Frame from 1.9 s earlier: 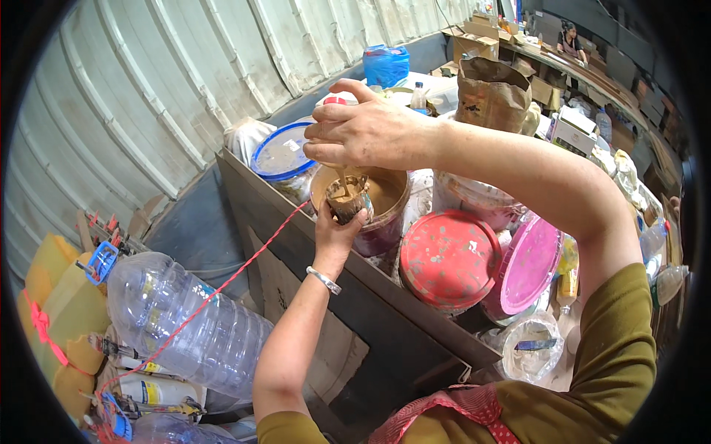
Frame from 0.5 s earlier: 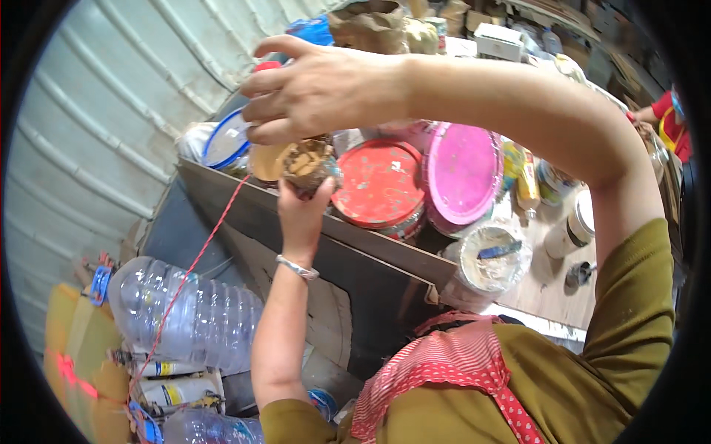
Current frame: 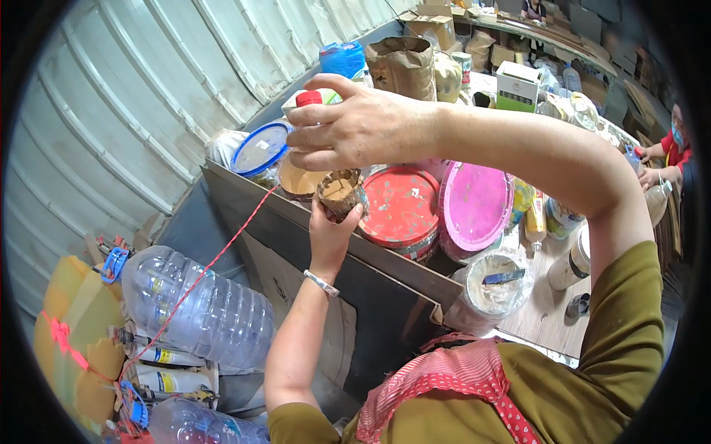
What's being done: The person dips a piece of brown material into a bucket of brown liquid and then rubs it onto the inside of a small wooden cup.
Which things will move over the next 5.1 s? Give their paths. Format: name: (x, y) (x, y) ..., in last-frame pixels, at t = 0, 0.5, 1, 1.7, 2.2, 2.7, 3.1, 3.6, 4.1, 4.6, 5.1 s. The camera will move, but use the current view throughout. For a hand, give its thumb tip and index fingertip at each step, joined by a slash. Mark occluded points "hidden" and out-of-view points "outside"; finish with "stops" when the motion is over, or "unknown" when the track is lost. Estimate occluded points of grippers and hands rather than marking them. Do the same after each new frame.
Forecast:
small brown-stained cup: (341, 194) (345, 196) (348, 190) (355, 194) (371, 200) (381, 201) stops
cut-bottle scoop with red cap: (310, 102) (310, 110) (315, 110) (322, 115) (342, 125) (366, 128) (360, 130) (356, 133) (356, 128) (344, 125) (356, 134)
pink bucket lid: (477, 206) (477, 206) (477, 206) (477, 206) (477, 206) (477, 206) (477, 206) (477, 206) (488, 215) (499, 246) (346, 289)
left hand: (359, 206)/(336, 184) (363, 205)/(339, 185) (366, 198)/(341, 178) (373, 203)/(348, 182) (386, 211)/(359, 186) (398, 215)/(364, 188) (397, 233)/(382, 213) (454, 217)/(436, 179) (469, 215)/(461, 197) (460, 265)/(470, 248) (254, 315)/(247, 297)
right hand: (333, 157)/(308, 158) (338, 164)/(307, 166) (343, 163)/(315, 165) (346, 164)/(325, 170) (361, 172)/(342, 174) (380, 176)/(356, 174) (373, 176)/(357, 177) (367, 179)/(353, 181) (366, 171)/(351, 173) (364, 167)/(343, 173) (373, 175)/(355, 177)

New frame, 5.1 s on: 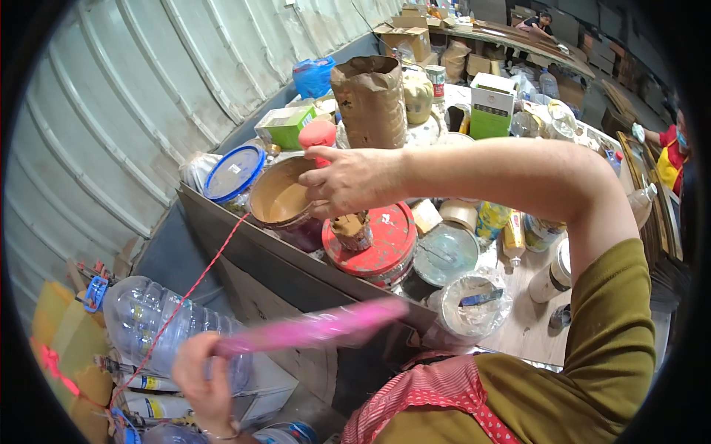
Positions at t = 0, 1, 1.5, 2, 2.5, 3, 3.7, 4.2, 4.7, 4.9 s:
small brown-stained cup: (352, 230) (352, 230) (352, 230) (352, 230) (352, 230) (352, 231) (344, 223) (357, 208) (369, 204) (378, 192)
cut-bottle scoop with red cap: (322, 163) (338, 173) (331, 169) (333, 162) (337, 162) (335, 158) (318, 146) (336, 128) (360, 106) (372, 93)
pink bucket lid: (313, 327) (288, 178) (288, 187) stops
left hand: (229, 350)/(220, 334) (262, 197)/(263, 200) (260, 207)/(243, 205) (278, 224)/(269, 215) (327, 244)/(310, 228) (377, 244)/(334, 215) (367, 232)/(334, 209) (371, 212)/(346, 189) (384, 210)/(351, 179) (399, 206)/(362, 173)
right hand: (340, 205)/(323, 208) (352, 214)/(332, 213) (346, 210)/(328, 210) (346, 205)/(325, 205) (349, 206)/(327, 206) (349, 205)/(327, 204) (337, 196)/(316, 197) (349, 185)/(333, 188) (366, 177)/(352, 175) (379, 163)/(349, 159)

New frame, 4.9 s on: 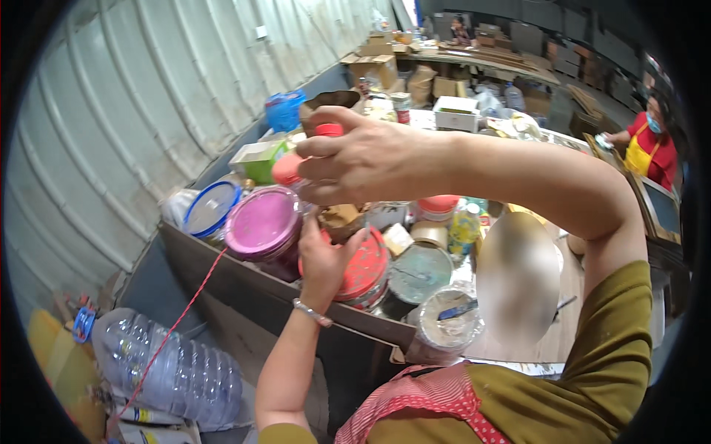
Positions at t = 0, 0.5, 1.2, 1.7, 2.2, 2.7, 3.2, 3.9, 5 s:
small brown-stained cup: (342, 221) (331, 214) (324, 203) (328, 202) (328, 206) (325, 200) (322, 198) (302, 155) (297, 201)
cut-bottle scoop with red cap: (329, 132) (313, 124) (319, 165) (312, 145) (312, 149) (313, 162) (317, 148) (302, 106) (329, 103)
left hand: (364, 232)/(328, 204) (354, 226)/(321, 204) (349, 215)/(319, 192) (351, 214)/(321, 192) (349, 217)/(320, 195) (348, 210)/(320, 190) (346, 207)/(319, 188) (325, 164)/(303, 149) (319, 219)/(297, 190)
right hand: (339, 195)/(312, 193) (329, 184)/(299, 183) (337, 166)/(307, 161) (324, 164)/(292, 163) (319, 166)/(293, 165) (326, 163)/(300, 160) (341, 156)/(295, 133) (321, 115)/(287, 84) (337, 113)/(327, 92)

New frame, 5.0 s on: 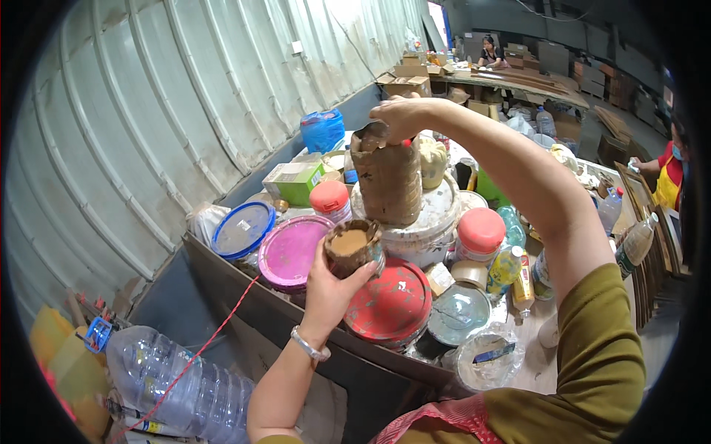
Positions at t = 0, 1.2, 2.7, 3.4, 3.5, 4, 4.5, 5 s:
small brown-stained cup: (353, 249) (377, 297) (571, 289) (622, 290) (629, 287) (650, 277) hidden hidden
left hand: (373, 265)/(348, 231) (391, 319)/(366, 282) (569, 303)/(570, 271) (619, 313)/(622, 273) (628, 308)/(630, 265) (649, 297)/(650, 256) (671, 301)/(670, 267) unknown
right hand: (391, 147)/(378, 121) (586, 311)/(592, 318) (599, 392)/(594, 397) (630, 377)/(630, 372) (628, 380)/(628, 376) (624, 388)/(624, 386) (638, 381)/(637, 384) unknown

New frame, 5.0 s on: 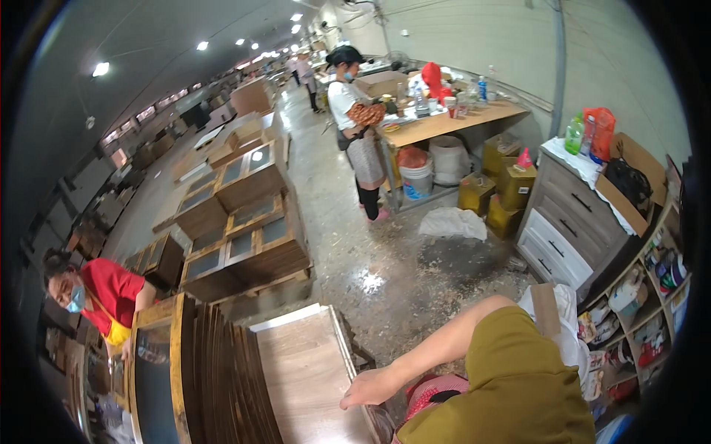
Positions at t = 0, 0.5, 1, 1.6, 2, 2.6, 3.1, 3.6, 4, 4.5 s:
small brown-stained cup: hidden hidden (249, 280) (252, 239) (267, 201) (248, 196) (241, 203) (242, 206) (251, 208) (275, 149)
left hand: outside (255, 408)/(209, 391) (261, 290)/(225, 280) (275, 239)/(246, 238) (286, 200)/(255, 205) (261, 196)/(235, 199) (253, 202)/(229, 208) (254, 206)/(230, 209) (259, 208)/(239, 206) (280, 150)/(268, 146)
right hand: (357, 407)/(345, 407) (387, 342)/(383, 342) (403, 285)/(398, 284) (425, 254)/(429, 254) (418, 219)/(414, 218) (396, 224)/(395, 224) (384, 220)/(383, 220) (352, 212)/(354, 219) (368, 215)/(381, 221) (372, 207)/(375, 214)

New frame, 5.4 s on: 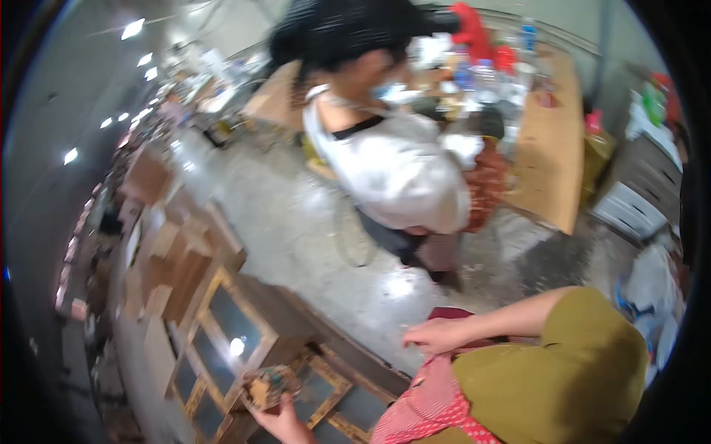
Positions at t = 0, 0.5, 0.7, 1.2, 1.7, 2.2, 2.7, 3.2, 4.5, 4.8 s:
small brown-stained cup: (270, 388) (211, 301) (204, 263) (201, 227) (189, 210) (180, 183) (174, 171) (169, 161) (163, 147) (163, 148)
left hand: (283, 390)/(247, 384) (225, 299)/(204, 296) (216, 263)/(197, 261) (207, 228)/(196, 226) (193, 209)/(184, 211) (185, 182)/(177, 184) (178, 169)/(172, 172) (172, 160)/(167, 162) (165, 146)/(162, 148) (165, 147)/(161, 149)
right hand: (417, 348)/(408, 347) (346, 288)/(340, 282) (349, 258)/(348, 241) (301, 216)/(300, 214) (272, 187)/(274, 187) (310, 179)/(315, 179) (267, 152)/(270, 150) (245, 157)/(246, 158) (224, 137)/(223, 137) (204, 140)/(206, 140)

